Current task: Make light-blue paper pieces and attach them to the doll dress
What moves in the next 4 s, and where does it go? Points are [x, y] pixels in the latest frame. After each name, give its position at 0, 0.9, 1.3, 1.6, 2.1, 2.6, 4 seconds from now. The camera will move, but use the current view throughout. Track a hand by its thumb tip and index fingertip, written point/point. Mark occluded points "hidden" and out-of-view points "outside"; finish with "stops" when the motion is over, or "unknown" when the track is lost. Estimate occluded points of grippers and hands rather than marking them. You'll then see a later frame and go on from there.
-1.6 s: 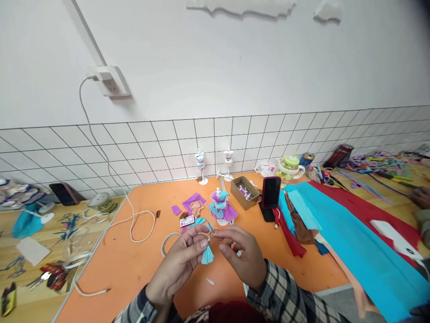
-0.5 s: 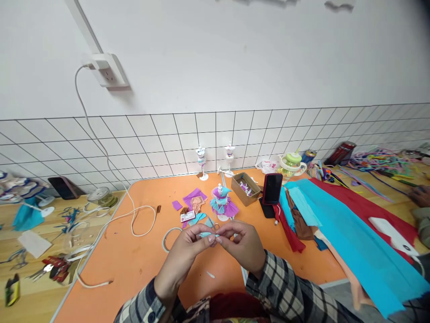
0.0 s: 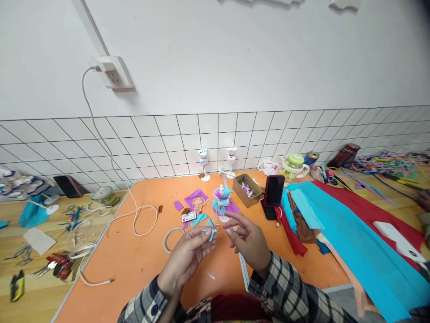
light-blue pleated paper piece: [212, 234] [217, 236] [218, 239] [222, 239] [224, 238] [224, 235] [226, 209]
left hand: [210, 232]/[213, 231] [216, 230]/[217, 230] [217, 230]/[222, 232] [220, 232]/[222, 232] [224, 233]/[224, 232] [226, 239]/[226, 227] [218, 220]/[212, 188]
right hand: [227, 233]/[223, 220] [220, 237]/[219, 240] [224, 231]/[222, 236] [222, 233]/[220, 232] [225, 235]/[224, 235] [226, 233]/[226, 233] [230, 209]/[228, 210]

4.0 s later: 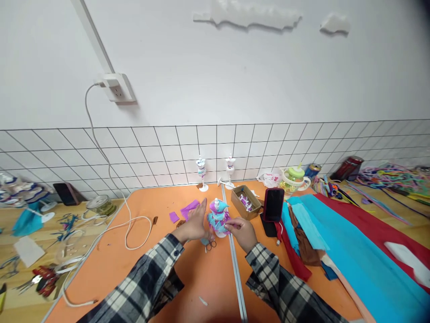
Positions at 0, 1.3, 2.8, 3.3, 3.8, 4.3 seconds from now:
light-blue pleated paper piece: [222, 224] [221, 221] [219, 226] [217, 229] [211, 225] [204, 234]
purple and blue doll dress on a white stand: [218, 216] [221, 212] [221, 215] [222, 218] [213, 220] [209, 226]
left hand: [212, 237]/[208, 200] [226, 226]/[223, 215] [226, 215]/[224, 213] [228, 218]/[225, 213] [220, 206]/[217, 207] [210, 217]/[215, 211]
right hand: [226, 225]/[224, 225] [227, 223]/[227, 223] [230, 229]/[226, 227] [233, 238]/[227, 236] [229, 239]/[219, 230] [227, 251]/[221, 248]

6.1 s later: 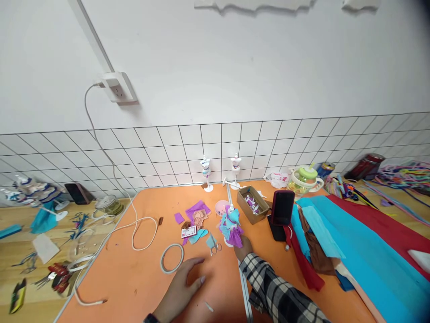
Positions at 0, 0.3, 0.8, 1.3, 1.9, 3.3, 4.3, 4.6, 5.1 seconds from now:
light-blue pleated paper piece: hidden hidden hidden [210, 241] [213, 261] [193, 274] stops
white tape roll: [172, 257] [172, 257] [172, 257] [171, 257] [171, 265] [195, 290] [191, 282] [193, 282] [202, 272]
left hand: [202, 278]/[203, 261] [199, 266]/[203, 256] [193, 276]/[197, 266] [174, 279]/[180, 264] [173, 273]/[176, 275] [201, 305]/[208, 293] [203, 296]/[209, 283] [205, 293]/[210, 291] [202, 282]/[207, 275]

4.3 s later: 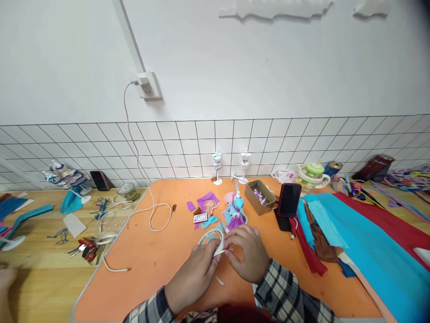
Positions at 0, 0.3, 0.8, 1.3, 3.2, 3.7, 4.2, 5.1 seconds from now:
light-blue pleated paper piece: [211, 238] [211, 238] [211, 238] [250, 249] [218, 233] [217, 230] [229, 231] [229, 231]
white tape roll: [212, 244] [212, 245] [218, 240] [185, 236] stops
short strip of white tape: hidden hidden [253, 224] [237, 238] [219, 221] [223, 233] [232, 248] [231, 252]
left hand: [220, 257]/[225, 250] [222, 256]/[225, 256] [218, 249]/[222, 246] [190, 245]/[193, 238] [220, 252]/[222, 241] [214, 246]/[217, 239] [228, 246]/[231, 255] [234, 252]/[237, 260]
right hand: [228, 252]/[225, 250] [229, 255]/[227, 253] [250, 231]/[246, 236] [243, 248]/[238, 241] [224, 236]/[217, 219] [230, 255]/[222, 234] [241, 256]/[229, 250] [236, 254]/[231, 255]

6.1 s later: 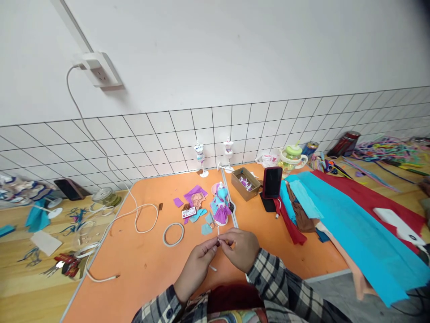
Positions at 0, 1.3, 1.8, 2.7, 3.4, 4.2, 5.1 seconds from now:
short strip of white tape: [218, 233] [216, 230] [214, 230] [213, 232] [215, 244] [217, 238] [217, 246]
left hand: [220, 247]/[227, 238] [218, 244]/[223, 234] [215, 241]/[220, 234] [213, 240]/[216, 244] [221, 253]/[214, 226] [214, 238]/[219, 242] [215, 245]/[215, 258]
right hand: [222, 241]/[218, 240] [224, 235]/[219, 238] [219, 236]/[214, 236] [218, 238]/[214, 239] [216, 240]/[217, 244] [219, 240]/[217, 244] [220, 253]/[216, 244]

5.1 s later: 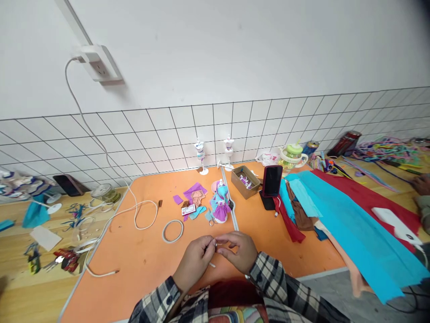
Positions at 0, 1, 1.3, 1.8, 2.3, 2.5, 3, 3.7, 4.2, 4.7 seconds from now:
short strip of white tape: [216, 242] [216, 246] [215, 245] [215, 254] hidden hidden hidden [210, 249] [207, 247] hidden
left hand: [214, 241]/[214, 255] [211, 243]/[205, 255] [213, 242]/[218, 232] [218, 255]/[217, 260] [204, 244]/[209, 241] [202, 238]/[211, 241] [217, 237]/[217, 244] [209, 228]/[223, 235] [213, 235]/[216, 235] [223, 254]/[224, 247]
right hand: [220, 250]/[216, 240] [227, 244]/[227, 247] [224, 246]/[222, 248] [226, 251]/[225, 253] [235, 234]/[234, 237] [230, 236]/[229, 239] [228, 236]/[225, 239] [230, 229]/[227, 216] [234, 236]/[235, 219] [237, 232]/[232, 218]

